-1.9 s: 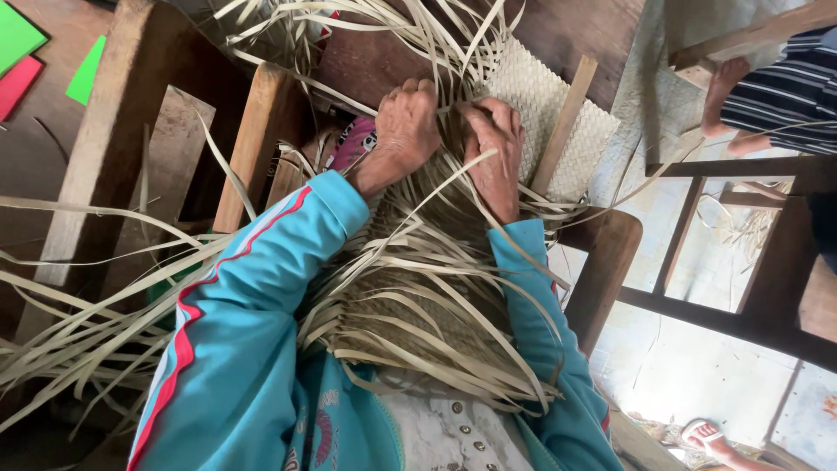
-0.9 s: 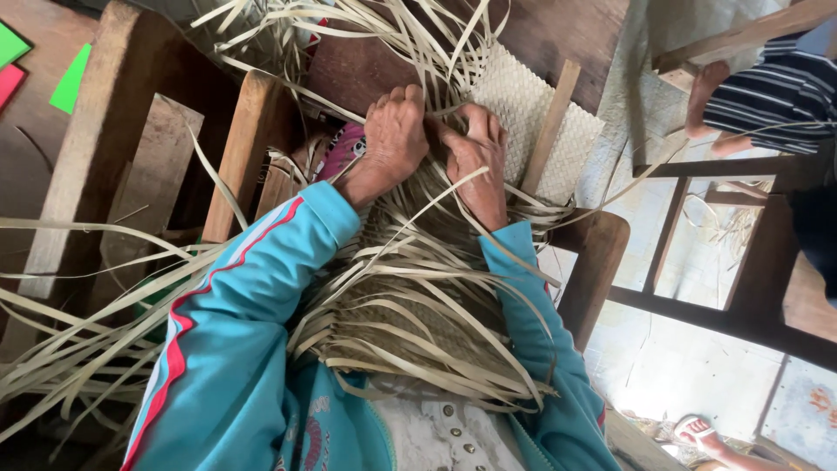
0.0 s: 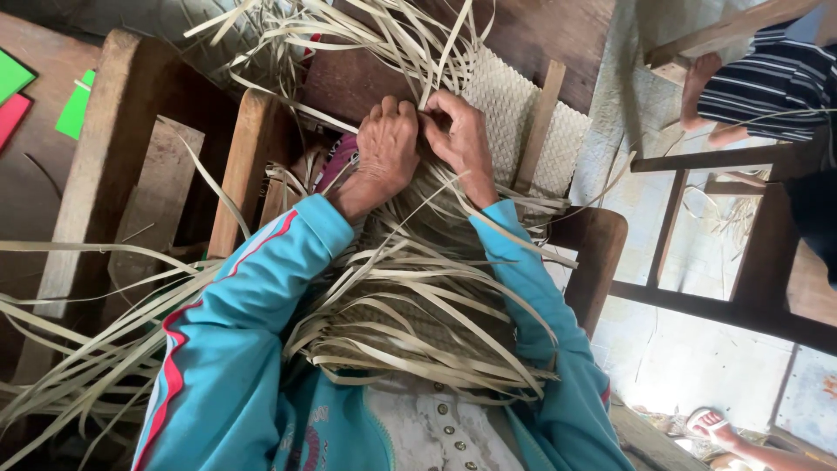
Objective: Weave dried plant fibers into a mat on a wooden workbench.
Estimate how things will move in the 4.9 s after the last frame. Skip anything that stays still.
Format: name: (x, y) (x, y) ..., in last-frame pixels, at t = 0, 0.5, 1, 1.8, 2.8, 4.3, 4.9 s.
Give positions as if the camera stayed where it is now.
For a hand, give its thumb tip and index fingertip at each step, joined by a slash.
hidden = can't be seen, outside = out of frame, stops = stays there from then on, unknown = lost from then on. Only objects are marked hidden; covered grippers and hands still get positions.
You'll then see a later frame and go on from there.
partly woven fiber mat: (438, 235) (435, 238) (428, 240) (424, 240) (421, 241) (417, 238) (425, 240)
left hand: (404, 144)/(405, 121) (408, 137)/(403, 126) (402, 134)/(405, 128) (415, 134)/(411, 132) (415, 142)/(415, 128) (424, 143)/(418, 135) (429, 130)/(423, 132)
right hand: (417, 117)/(422, 112) (414, 126)/(416, 117) (419, 146)/(418, 144) (431, 149)/(436, 145) (420, 125)/(421, 118) (426, 105)/(427, 107) (430, 152)/(438, 146)

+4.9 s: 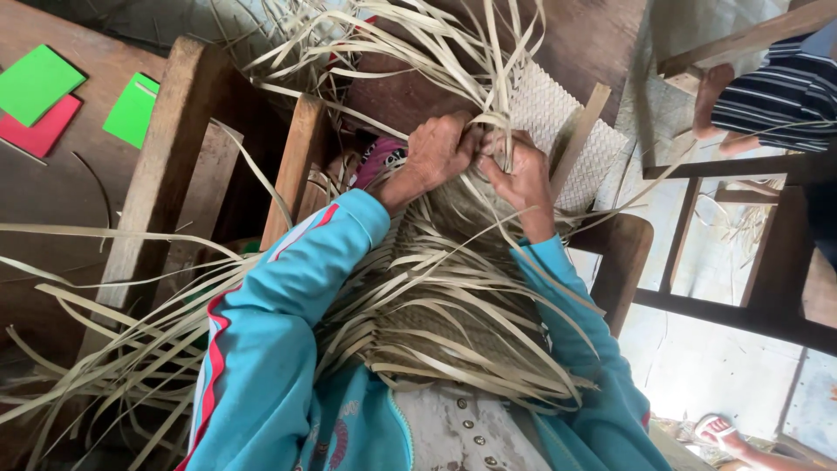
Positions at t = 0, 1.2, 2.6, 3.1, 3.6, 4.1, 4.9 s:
flat wooden stick: (577, 141) (577, 141) (577, 141) (577, 141) (577, 141) (579, 151) (654, 83)
left hand: (475, 137)/(467, 139) (476, 148)/(470, 145) (484, 144)/(476, 139) (482, 134)/(482, 125) (476, 134)/(472, 129) stops
right hand: (477, 159)/(486, 153) (490, 132)/(492, 120) (501, 132)/(501, 129) (497, 115)/(501, 107) (507, 115)/(500, 122) (587, 129)/(598, 130) (720, 106)/(723, 102)

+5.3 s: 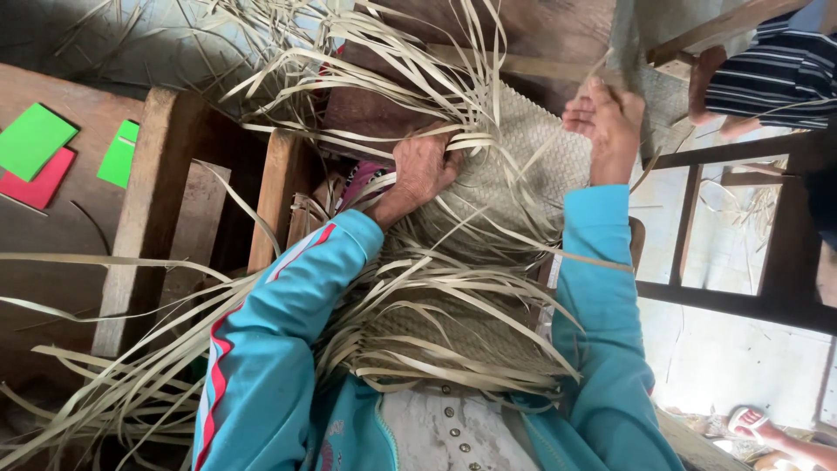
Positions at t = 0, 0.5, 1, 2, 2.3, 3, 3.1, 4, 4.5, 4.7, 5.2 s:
left hand: (455, 154)/(448, 144) (455, 154)/(453, 146) (464, 138)/(458, 138) (445, 70)/(450, 53) (480, 119)/(447, 96) (458, 151)/(441, 128) (471, 161)/(463, 147) (439, 123)/(442, 106) (413, 110)/(380, 81) (462, 137)/(440, 136) (452, 138)/(448, 139)
right hand: (593, 79)/(579, 90) (459, 177)/(457, 159) (476, 169)/(477, 168) (498, 205)/(485, 165) (490, 175)/(486, 166) (473, 138)/(476, 129) (474, 139)/(478, 131) (476, 143)/(476, 134) (481, 141)/(479, 132) stops

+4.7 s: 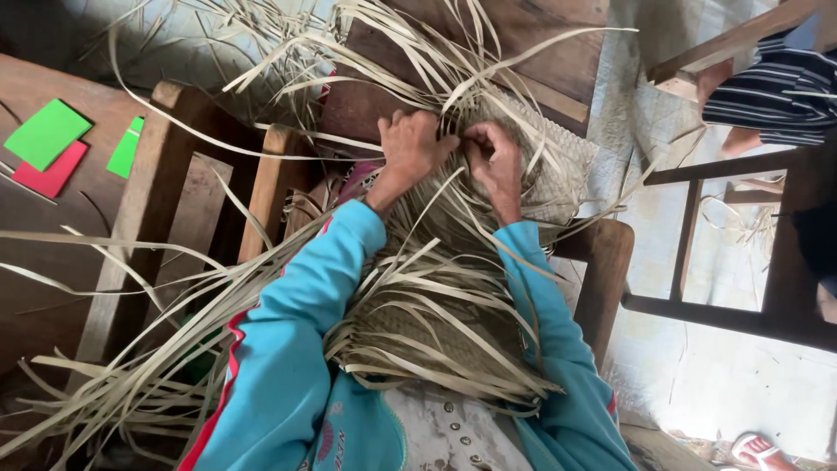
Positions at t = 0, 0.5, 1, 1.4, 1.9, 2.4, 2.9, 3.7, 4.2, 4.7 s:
left hand: (453, 139)/(432, 137) (444, 140)/(440, 141) (445, 141)/(435, 141) (442, 144)/(441, 141) (437, 145)/(438, 141) (449, 141)/(443, 142) (440, 153)/(447, 142) (456, 141)/(454, 140) (456, 151)/(459, 140) (458, 154)/(459, 142)
right hand: (466, 141)/(465, 131) (471, 138)/(461, 133) (469, 139)/(460, 132) (459, 135)/(451, 122) (455, 154)/(455, 152) (470, 156)/(471, 155) (468, 153)/(466, 148) (482, 149)/(485, 136) (473, 170)/(478, 169) (500, 174)/(488, 162)

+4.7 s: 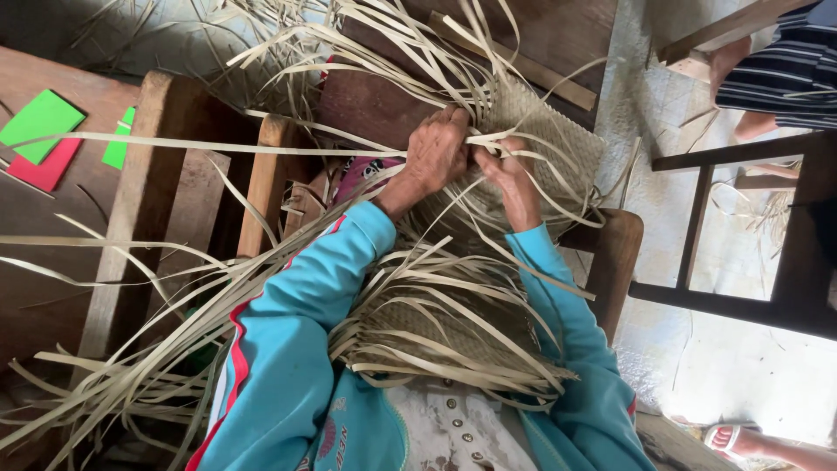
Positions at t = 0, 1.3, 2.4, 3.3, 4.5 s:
left hand: (461, 144)/(462, 132) (464, 149)/(461, 133) (467, 128)/(465, 126) (471, 129)/(466, 122) (473, 125)/(465, 120)
right hand: (505, 164)/(492, 152) (479, 130)/(480, 116) (485, 143)/(493, 135) (475, 148)/(476, 130) (485, 139)/(484, 135)

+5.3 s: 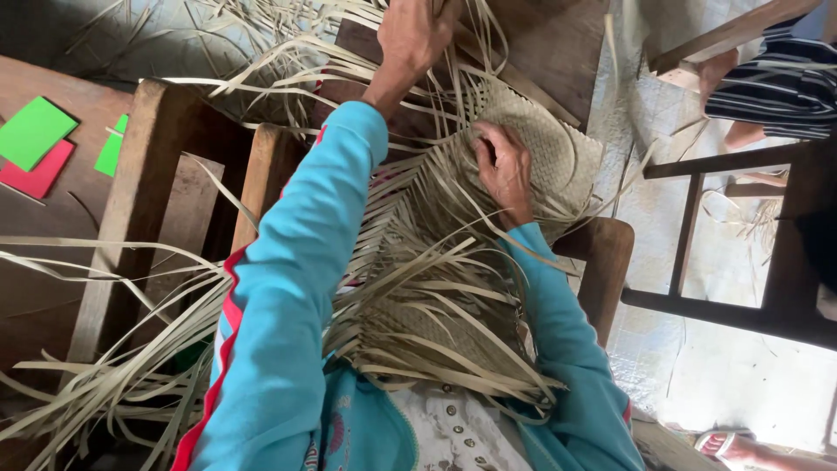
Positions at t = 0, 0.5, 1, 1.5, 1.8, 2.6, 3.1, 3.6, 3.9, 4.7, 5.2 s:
left hand: (456, 13)/outside (402, 108)/(412, 100) (454, 98)/(448, 95) (473, 152)/(469, 150) (472, 145)/(469, 140) (306, 26)/(324, 30) (451, 119)/(417, 111) (452, 116)/(447, 125) (455, 127)/(447, 126) (460, 129)/(450, 131) (460, 135)/(452, 134)
right hand: (479, 141)/(473, 126) (476, 135)/(467, 120) (471, 132)/(475, 120) (464, 141)/(462, 117) (465, 134)/(475, 125) (469, 136)/(471, 120) (472, 137)/(472, 124) (474, 134)/(466, 122) (474, 133)/(462, 121) (460, 150)/(461, 148) (461, 149)/(466, 146)

